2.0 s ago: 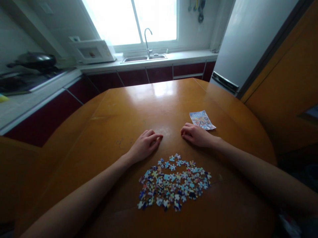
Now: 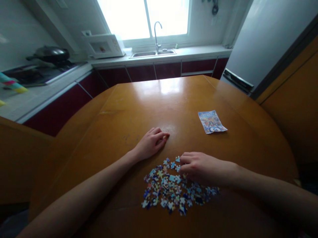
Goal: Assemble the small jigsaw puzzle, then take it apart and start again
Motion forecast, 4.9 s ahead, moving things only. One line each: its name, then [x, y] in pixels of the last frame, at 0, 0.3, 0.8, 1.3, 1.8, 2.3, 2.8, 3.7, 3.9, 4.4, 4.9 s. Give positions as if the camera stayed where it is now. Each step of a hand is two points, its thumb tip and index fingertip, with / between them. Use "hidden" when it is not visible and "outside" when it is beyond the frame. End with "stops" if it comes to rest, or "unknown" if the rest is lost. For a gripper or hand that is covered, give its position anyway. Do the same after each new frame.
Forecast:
pale yellow-green puzzle piece: hidden hidden hidden hidden hidden hidden [195, 150] [193, 149] [193, 149] [195, 156] [196, 157]
right hand: [184, 177]/[186, 179] [186, 177]/[185, 179] [186, 175]/[187, 177] [187, 170]/[188, 174] [190, 175]/[188, 177] [195, 147]/[192, 151] [194, 147]/[193, 150] [193, 141]/[191, 143] [192, 142]/[190, 144] [193, 152]/[199, 157] [192, 147]/[195, 150]

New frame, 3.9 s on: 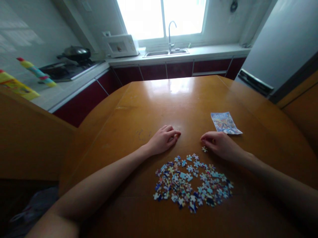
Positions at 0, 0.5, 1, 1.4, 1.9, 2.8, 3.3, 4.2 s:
pale yellow-green puzzle piece: [204, 149] [206, 156] stops
left hand: [178, 137]/[182, 134] [178, 137]/[182, 135] [177, 138]/[182, 135] [178, 138]/[181, 135] [178, 137]/[181, 134] [183, 149]/[186, 148] [182, 146]/[186, 146] [173, 155]/[174, 156]
right hand: [203, 142]/[201, 144] [205, 151]/[210, 157] [203, 146]/[206, 150] [203, 146]/[206, 149] [203, 145]/[207, 149] [203, 145]/[206, 148] [210, 148]/[208, 150] [217, 155]/[218, 158]

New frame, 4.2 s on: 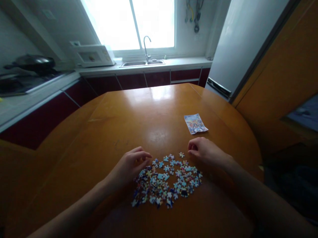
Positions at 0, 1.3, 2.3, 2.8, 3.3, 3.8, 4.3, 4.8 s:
left hand: [150, 160]/[152, 161] [145, 161]/[149, 164] [145, 161]/[149, 165] [145, 162]/[149, 166] [146, 162]/[150, 166] [149, 181]/[159, 177] [141, 164]/[146, 160] [142, 169]/[139, 170]
right hand: [190, 152]/[190, 155] [190, 154]/[191, 153] [188, 172]/[189, 175] [188, 170]/[190, 174] [184, 174]/[185, 178] [183, 172]/[184, 177] [184, 167]/[185, 171] [182, 164]/[181, 167]

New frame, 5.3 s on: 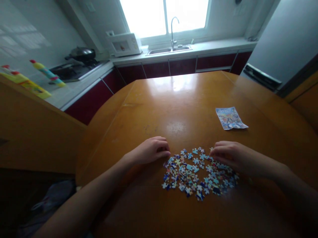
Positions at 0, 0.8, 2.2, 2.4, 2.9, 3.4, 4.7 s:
dark blue patterned puzzle piece: hidden hidden [176, 143] [189, 135] [193, 135] [195, 136] [205, 137]
left hand: [171, 155]/[168, 155] [172, 151]/[177, 156] [179, 147]/[171, 146] [192, 139]/[185, 137] [189, 134]/[191, 136] [194, 137]/[192, 139] [194, 139]/[198, 139]
right hand: [214, 158]/[212, 161] [215, 159]/[211, 162] [222, 157]/[222, 162] [214, 141]/[214, 145] [203, 133]/[200, 136] [198, 138]/[197, 138] [208, 139]/[207, 140]

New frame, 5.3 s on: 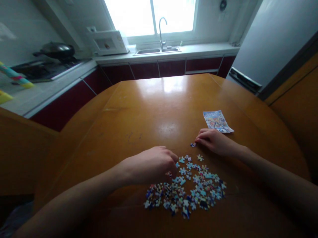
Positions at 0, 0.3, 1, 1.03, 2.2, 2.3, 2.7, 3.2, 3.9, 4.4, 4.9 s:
left hand: [173, 181]/[169, 183] [172, 190]/[167, 190] [174, 187]/[172, 191] [174, 187]/[172, 191] [176, 144]/[178, 144] stops
right hand: [197, 140]/[196, 146] [203, 124]/[202, 129] [258, 96]/[250, 99] [257, 96]/[249, 100] [210, 123]/[209, 128] [208, 124]/[207, 129] [195, 141]/[191, 141] [194, 145]/[193, 146] [199, 144]/[199, 146] stops

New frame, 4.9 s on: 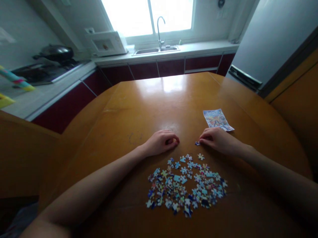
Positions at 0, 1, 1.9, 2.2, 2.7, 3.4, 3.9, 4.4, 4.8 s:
purple and pink puzzle piece: [151, 178] [151, 178] [151, 178] [151, 177] [172, 156] [196, 132] [199, 134] [199, 140] [198, 140]
left hand: [177, 143]/[179, 144] [177, 143]/[179, 144] [155, 162]/[158, 162] [150, 178]/[149, 181] [148, 179]/[146, 184] [199, 135]/[197, 132] [195, 135]/[196, 135] [197, 144]/[199, 144] [200, 147]/[199, 148]
right hand: [200, 141]/[199, 144] [199, 145]/[199, 144] [200, 145]/[201, 145] [200, 143]/[201, 145] [201, 141]/[201, 144] [199, 132]/[199, 132] [201, 133]/[203, 134] [201, 138]/[199, 140] [201, 138]/[198, 139]

